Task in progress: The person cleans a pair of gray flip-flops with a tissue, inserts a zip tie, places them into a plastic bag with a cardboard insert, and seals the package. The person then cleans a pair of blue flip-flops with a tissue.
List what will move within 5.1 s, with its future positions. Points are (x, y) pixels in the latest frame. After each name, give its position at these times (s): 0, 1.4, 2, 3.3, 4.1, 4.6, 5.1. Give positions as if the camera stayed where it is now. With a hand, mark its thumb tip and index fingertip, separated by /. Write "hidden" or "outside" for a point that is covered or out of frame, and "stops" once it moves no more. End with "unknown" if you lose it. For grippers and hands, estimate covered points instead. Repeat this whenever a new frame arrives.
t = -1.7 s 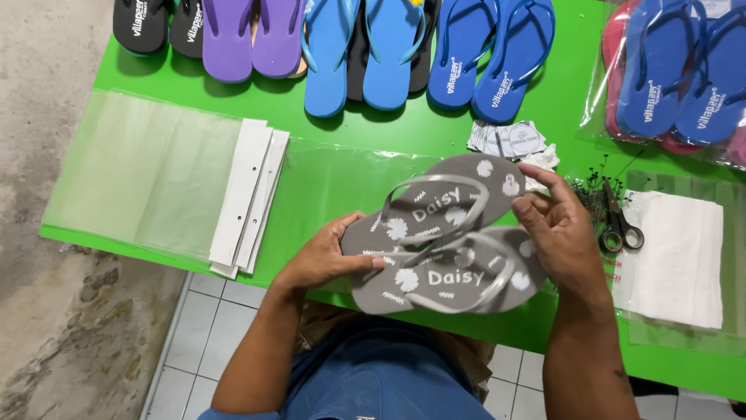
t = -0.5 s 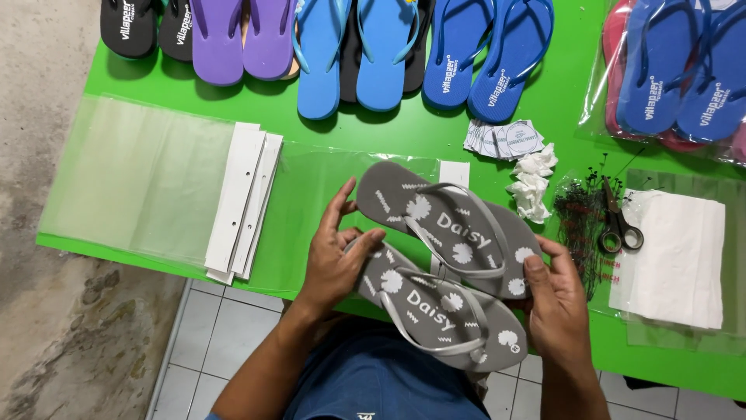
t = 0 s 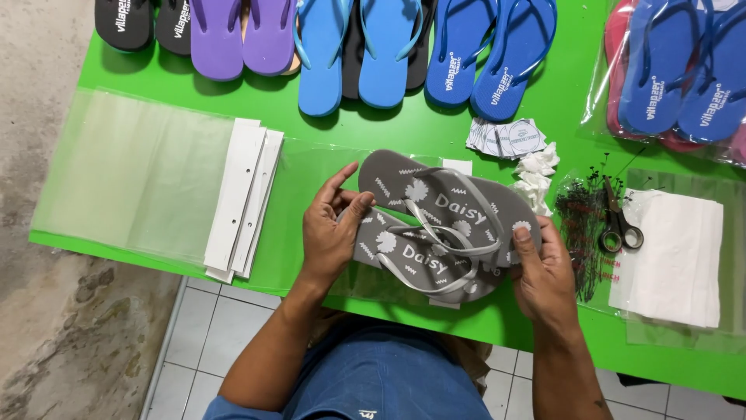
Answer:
pair of gray Daisy flip-flops: (443, 228) (610, 237) (584, 232) (450, 232) (437, 220) (433, 214) (429, 198)
clear plastic bag with white header: (338, 201) (353, 219) (349, 223) (339, 197) (341, 199) (360, 179) (396, 184)
left hand: (371, 195)/(354, 164) (481, 231)/(431, 166) (431, 225)/(419, 169) (468, 228)/(497, 187) (458, 263)/(431, 202) (476, 208)/(492, 159) (451, 264)/(474, 225)
right hand: (522, 229)/(513, 217) (723, 271)/(700, 266) (673, 263)/(691, 246) (515, 245)/(518, 221) (492, 252)/(501, 227) (490, 258)/(498, 230) (489, 249)/(496, 223)

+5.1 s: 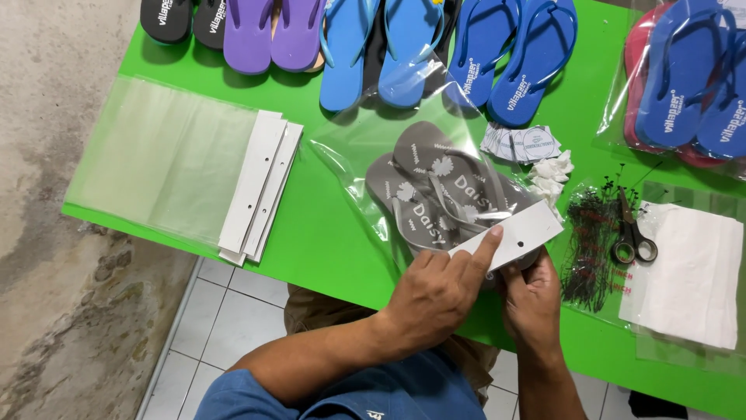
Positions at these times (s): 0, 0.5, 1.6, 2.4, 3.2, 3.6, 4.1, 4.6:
pair of gray Daisy flip-flops: (449, 204) (425, 200) (442, 206) (439, 201) (435, 197) (436, 199) (432, 196) (421, 201)
clear plastic bag with white header: (429, 175) (443, 205) (469, 209) (464, 209) (458, 205) (460, 203) (456, 201) (442, 206)
left hand: (468, 267)/(494, 230) (533, 297)/(574, 265) (368, 185)/(353, 162) (361, 186)/(357, 177) (358, 189)/(357, 160) (380, 195)/(411, 170) (382, 188)/(413, 169) (349, 148)/(345, 145)
right hand: (506, 257)/(514, 233) (479, 235)/(499, 196) (515, 206)/(526, 208) (491, 250)/(493, 219) (497, 210)/(519, 201) (496, 209)/(504, 209) (490, 217)/(484, 220) (500, 207)/(507, 196)

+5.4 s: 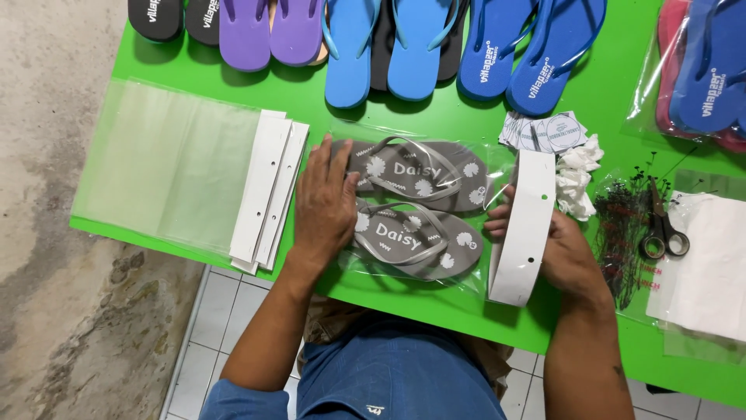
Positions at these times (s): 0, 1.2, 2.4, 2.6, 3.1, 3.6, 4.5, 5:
small square paper label with round logo: hidden (573, 130) (552, 188) (545, 189) (530, 196) (540, 191) (485, 209) (474, 203)
left hand: (354, 172)/(347, 141) (552, 151)/(569, 121) (536, 182)/(550, 178) (533, 190)/(522, 170) (515, 218)/(508, 214) (527, 206)/(518, 197) (348, 211)/(329, 190) (350, 218)/(333, 198)
right hand: (507, 232)/(501, 195) (560, 202)/(555, 219) (567, 194)/(555, 215) (557, 192)/(542, 216) (546, 200)/(545, 210) (549, 200)/(544, 209) (507, 216)/(507, 218) (569, 183)/(541, 208)

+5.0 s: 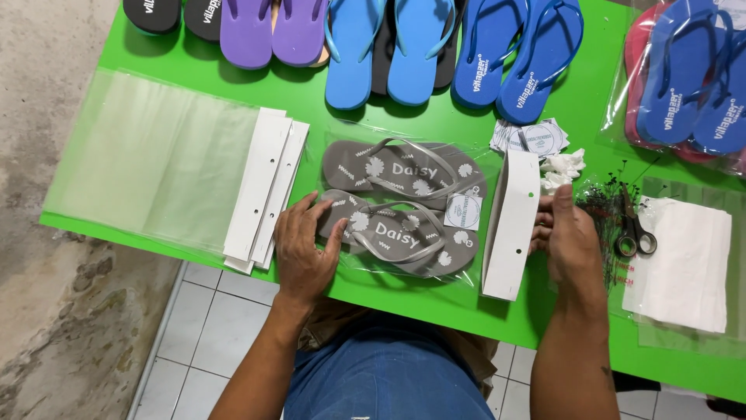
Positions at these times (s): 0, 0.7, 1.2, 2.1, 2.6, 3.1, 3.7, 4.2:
pair of gray Daisy flip-flops: (402, 205) (402, 205) (433, 247) (453, 232) (451, 230) (440, 220) (431, 231) (433, 229)
clear plastic bag with white header: (424, 211) (424, 212) (442, 235) (457, 217) (456, 212) (447, 205) (436, 216) (437, 215)
small square paper label with round logo: (463, 211) (463, 211) (468, 198) (460, 175) (456, 172) (449, 165) (439, 171) (436, 169)
left hand: (345, 223)/(329, 202) (458, 148)/(449, 111) (450, 131)/(445, 123) (432, 136)/(425, 142) (414, 129)/(413, 150) (392, 120)/(398, 144) (389, 126)/(392, 144) (377, 123)/(383, 139)
right hand: (551, 192)/(525, 215) (516, 207)/(525, 185) (494, 152)/(487, 135) (514, 154)/(515, 166) (521, 149)/(513, 168) (534, 144)/(521, 163) (512, 151)/(491, 165) (513, 177)/(487, 191)

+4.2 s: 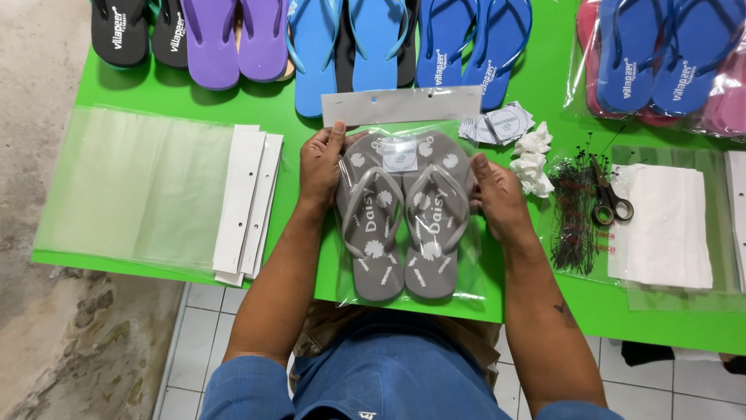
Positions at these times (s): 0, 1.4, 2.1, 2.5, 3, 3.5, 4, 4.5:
pair of gray Daisy flip-flops: (404, 213) (663, 42) (719, 2) outside stops
clear plastic bag with white header: (406, 198) (661, 37) outside outside stops
small square paper label with round logo: (400, 155) outside outside outside stops
left hand: (343, 121)/(352, 135) (357, 128)/(372, 121) (366, 120)/(384, 129) (380, 124)/(381, 119) (387, 114)/(391, 114) (416, 122)/(415, 116) (432, 104)/(434, 98) (431, 105)/(434, 99)
right hand: (479, 156)/(459, 174) (621, 141)/(636, 143) (710, 74)/(693, 95) (651, 95)/(630, 109) (460, 129)/(458, 152) (448, 131)/(452, 152) (465, 112)/(467, 124) outside

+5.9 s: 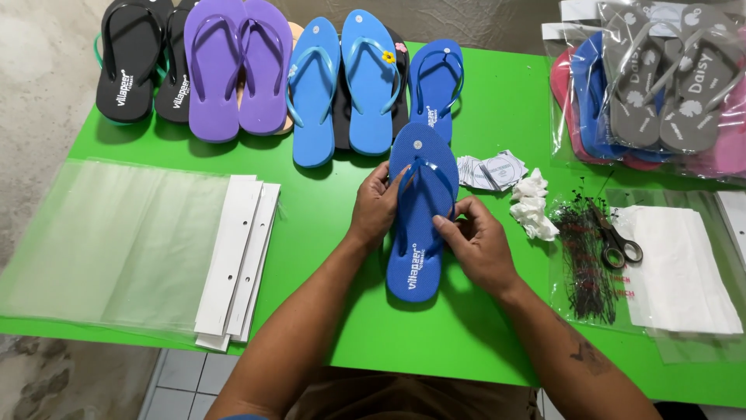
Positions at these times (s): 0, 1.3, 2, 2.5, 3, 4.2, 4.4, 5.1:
dark blue flip-flop: (420, 212) (418, 226) (426, 238) (424, 237) (406, 210) (403, 212) (412, 220) (430, 215)
crumpled white tissue: (529, 187) (520, 204) (457, 190) (461, 196) (443, 203) (440, 206) (458, 196) (482, 184)
left hand: (409, 165)/(414, 160) (410, 186)/(420, 175) (432, 194)/(432, 191) (448, 189)/(459, 185) (391, 161)/(409, 164) (390, 177)/(396, 166) (400, 187)/(408, 171) (433, 186)/(435, 153)
right hand: (432, 221)/(442, 222) (510, 201)/(523, 189) (447, 190)/(455, 184) (458, 191)/(454, 182) (448, 201)/(437, 195) (433, 209)/(443, 201) (452, 198)/(463, 192) (478, 188)/(485, 178)

